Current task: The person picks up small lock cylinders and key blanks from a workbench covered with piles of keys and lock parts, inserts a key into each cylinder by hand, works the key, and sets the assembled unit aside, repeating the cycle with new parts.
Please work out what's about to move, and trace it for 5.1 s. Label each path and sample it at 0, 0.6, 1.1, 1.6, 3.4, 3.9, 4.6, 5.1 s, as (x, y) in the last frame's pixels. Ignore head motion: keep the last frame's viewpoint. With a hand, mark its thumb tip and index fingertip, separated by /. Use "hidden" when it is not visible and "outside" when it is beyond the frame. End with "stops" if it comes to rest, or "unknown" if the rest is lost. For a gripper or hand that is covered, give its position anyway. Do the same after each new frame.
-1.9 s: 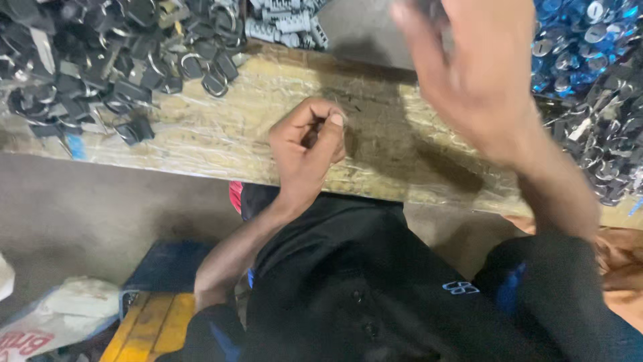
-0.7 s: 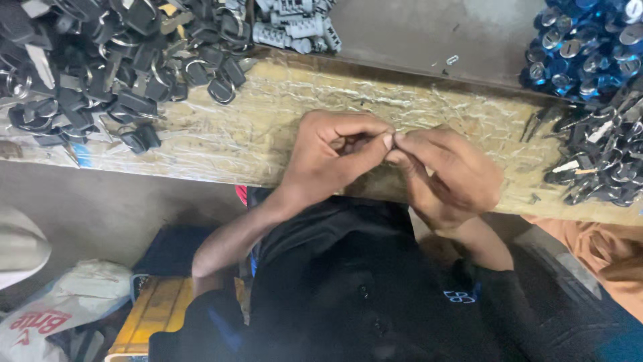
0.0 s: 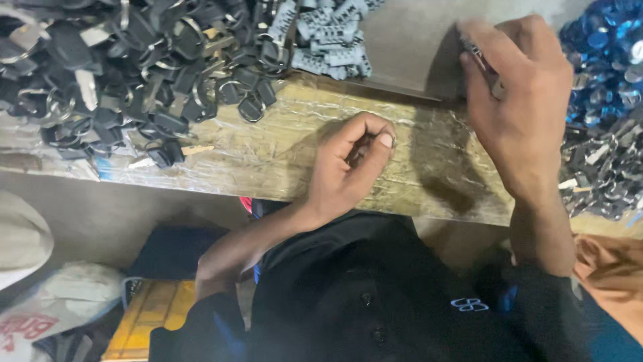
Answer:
grey lock cylinder: (472, 50) (444, 171) (435, 169) (442, 182) (413, 165) (400, 149) (420, 217) (386, 162)
blue lock cap: hidden hidden hidden hidden hidden (465, 110) (424, 213) (390, 161)
black-headed keys on a ring: hidden hidden hidden hidden hidden hidden (539, 145) (513, 141)
left hand: (388, 141)/(391, 145) (440, 166)/(447, 178) (442, 166)/(437, 173) (450, 183)/(440, 187) (415, 166)/(413, 156) (400, 150)/(398, 140) (431, 214)/(436, 211) (394, 161)/(391, 153)
right hand: (477, 71)/(478, 36) (447, 179)/(462, 170) (432, 173)/(448, 162) (439, 185)/(453, 172) (568, 4)/(564, 10) (470, 115)/(476, 110) (398, 220)/(421, 213) (501, 135)/(523, 132)

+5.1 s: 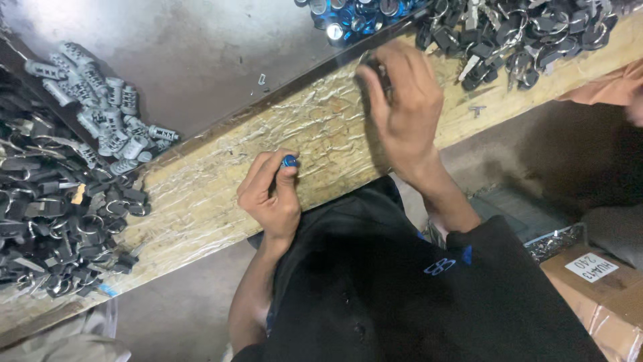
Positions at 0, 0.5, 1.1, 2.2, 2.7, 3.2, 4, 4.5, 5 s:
grey lock cylinder: (287, 164) (285, 158) (287, 164) (302, 149) hidden hidden hidden hidden hidden
black-headed keys on a ring: (374, 66) (377, 115) (368, 129) (307, 149) hidden hidden hidden hidden hidden
left hand: (290, 159)/(290, 152) (290, 154)/(290, 146) (287, 160)/(294, 151) (306, 152)/(311, 151) (276, 145)/(284, 145) (277, 138)/(285, 138) (272, 150)/(267, 146) (279, 143)/(283, 144) (274, 154)/(274, 156)
right hand: (366, 67)/(381, 49) (397, 112)/(390, 94) (369, 126)/(373, 109) (305, 146)/(307, 142) unknown

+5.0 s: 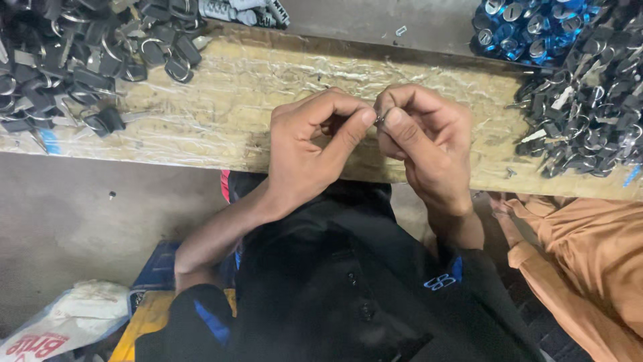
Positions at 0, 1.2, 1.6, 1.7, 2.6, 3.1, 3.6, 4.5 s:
grey lock cylinder: hidden hidden hidden hidden hidden hidden (374, 111) (385, 142)
left hand: (369, 114)/(365, 116) (350, 94)/(346, 96) (332, 89)/(334, 93) (334, 94)/(341, 97) (343, 112)/(351, 105) (326, 105)/(328, 107) (345, 109)/(357, 118) (374, 134)/(371, 144)

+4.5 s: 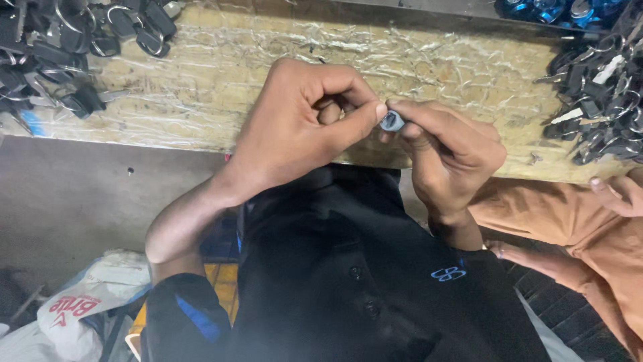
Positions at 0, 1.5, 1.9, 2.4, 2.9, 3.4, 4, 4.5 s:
grey lock cylinder: (391, 121) (347, 91) (344, 85) (374, 159) (394, 133) (368, 120) (392, 130) (345, 112)
blue lock cap: hidden hidden hidden (385, 148) (400, 129) (375, 118) (399, 129) (350, 110)
black-headed keys on a ring: hidden hidden hidden hidden hidden (525, 125) (442, 111) (386, 118)
left hand: (376, 111)/(374, 123) (349, 96)/(345, 86) (346, 86)/(342, 78) (383, 152)/(375, 140) (402, 130)/(406, 126) (375, 116)/(371, 108) (391, 130)/(392, 125) (356, 110)/(356, 104)
right hand: (402, 118)/(398, 104) outside outside (389, 158)/(395, 140) (386, 158)/(403, 138) (514, 135)/(536, 133) (451, 121)/(457, 120) (380, 122)/(398, 128)

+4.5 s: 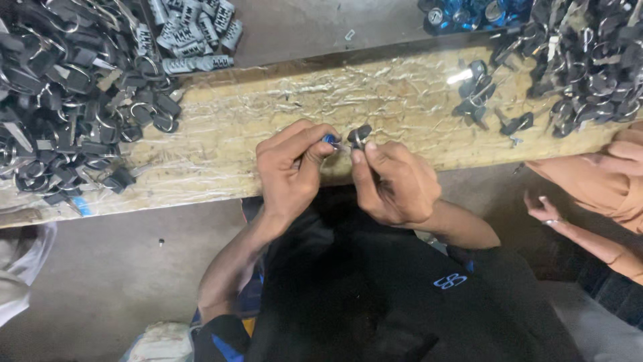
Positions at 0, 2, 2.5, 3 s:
grey lock cylinder: (325, 142) (325, 104) stops
blue lock cap: (330, 139) (338, 102) stops
black-headed keys on a ring: (358, 138) (350, 93) stops
left hand: (335, 138)/(334, 133) (306, 104)/(306, 103) (318, 105)/(314, 104) (308, 104)/(309, 105)

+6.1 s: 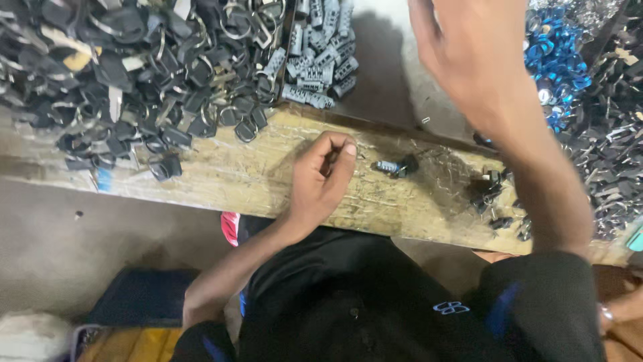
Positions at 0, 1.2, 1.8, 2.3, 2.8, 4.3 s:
grey lock cylinder: hidden hidden (408, 101) (412, 190) (402, 192) (363, 176)
left hand: (355, 148)/(357, 153) (369, 160)/(376, 157) (368, 154)/(376, 158) (397, 183)/(398, 194) (398, 186)/(388, 188) (363, 178)/(358, 171)
right hand: (414, 43)/(417, 40) (388, 158)/(387, 144) (421, 110)/(418, 95) (402, 196)/(422, 178) (397, 195)/(412, 186) (457, 111)/(466, 96)

